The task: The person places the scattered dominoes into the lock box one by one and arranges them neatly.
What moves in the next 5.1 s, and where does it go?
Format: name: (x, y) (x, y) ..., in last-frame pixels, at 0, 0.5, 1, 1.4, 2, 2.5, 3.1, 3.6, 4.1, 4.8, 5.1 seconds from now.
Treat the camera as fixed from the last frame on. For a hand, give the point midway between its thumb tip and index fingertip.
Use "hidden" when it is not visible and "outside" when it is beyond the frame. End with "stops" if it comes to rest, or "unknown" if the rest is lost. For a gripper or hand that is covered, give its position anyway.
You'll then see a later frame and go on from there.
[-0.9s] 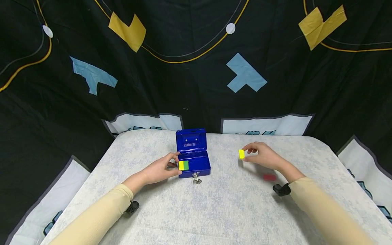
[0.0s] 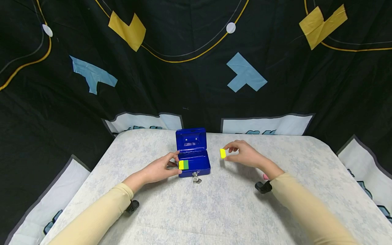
yellow domino: (223, 153) (212, 154) (200, 155) (194, 157) (190, 162) stops
right hand: (220, 154) (208, 154) (197, 156) (191, 158) (188, 162) (188, 163) (188, 164) (188, 164) (188, 164) (188, 159) (192, 158)

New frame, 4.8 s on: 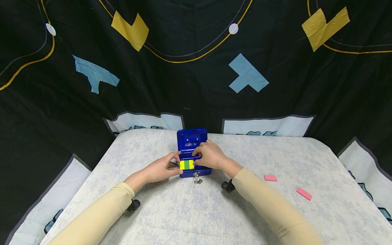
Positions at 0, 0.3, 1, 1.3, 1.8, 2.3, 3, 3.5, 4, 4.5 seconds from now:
right hand: (189, 160) (193, 159) (221, 157) (233, 158) (254, 167) (263, 174) (270, 179) (264, 177) stops

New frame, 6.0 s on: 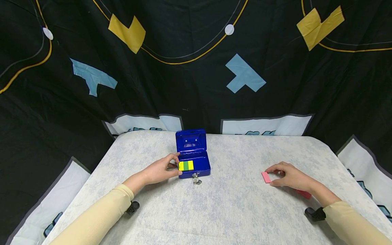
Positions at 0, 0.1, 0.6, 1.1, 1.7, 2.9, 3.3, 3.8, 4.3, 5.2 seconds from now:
pink domino: (266, 177) (266, 177) (266, 177) (266, 177) (264, 176) (227, 162) (215, 162) (204, 161) (197, 162) (196, 164)
right hand: (261, 177) (261, 177) (261, 177) (261, 177) (259, 176) (224, 162) (212, 161) (201, 161) (195, 162) (193, 164)

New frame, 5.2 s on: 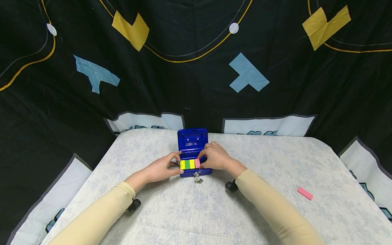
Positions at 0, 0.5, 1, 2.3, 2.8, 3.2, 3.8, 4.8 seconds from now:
right hand: (195, 163) (195, 163) (194, 164) (196, 160) (208, 157) (224, 159) (259, 167) (289, 181)

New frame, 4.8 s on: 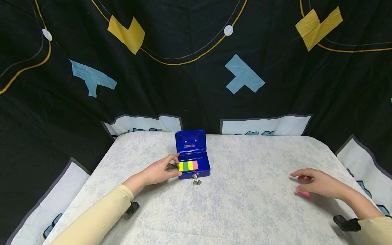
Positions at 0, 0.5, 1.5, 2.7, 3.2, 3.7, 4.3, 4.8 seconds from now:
pink domino: (304, 194) (303, 193) (298, 191) (295, 188) (295, 188) (295, 189) (289, 185) (283, 181)
right hand: (287, 181) (299, 189) (292, 190) (291, 188) (290, 188) (290, 188) (284, 185) (278, 180)

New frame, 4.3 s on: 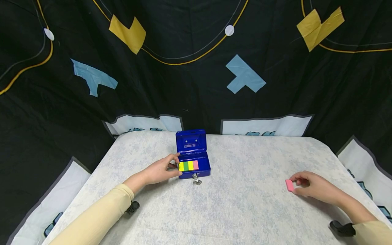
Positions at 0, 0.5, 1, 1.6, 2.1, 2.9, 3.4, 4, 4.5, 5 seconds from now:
pink domino: (290, 185) (283, 181) (273, 173) (254, 166) (243, 163) (223, 158) (212, 158) (205, 158) (201, 158) (200, 161)
right hand: (284, 185) (278, 180) (269, 173) (251, 167) (240, 163) (220, 159) (209, 158) (201, 158) (198, 159) (197, 160)

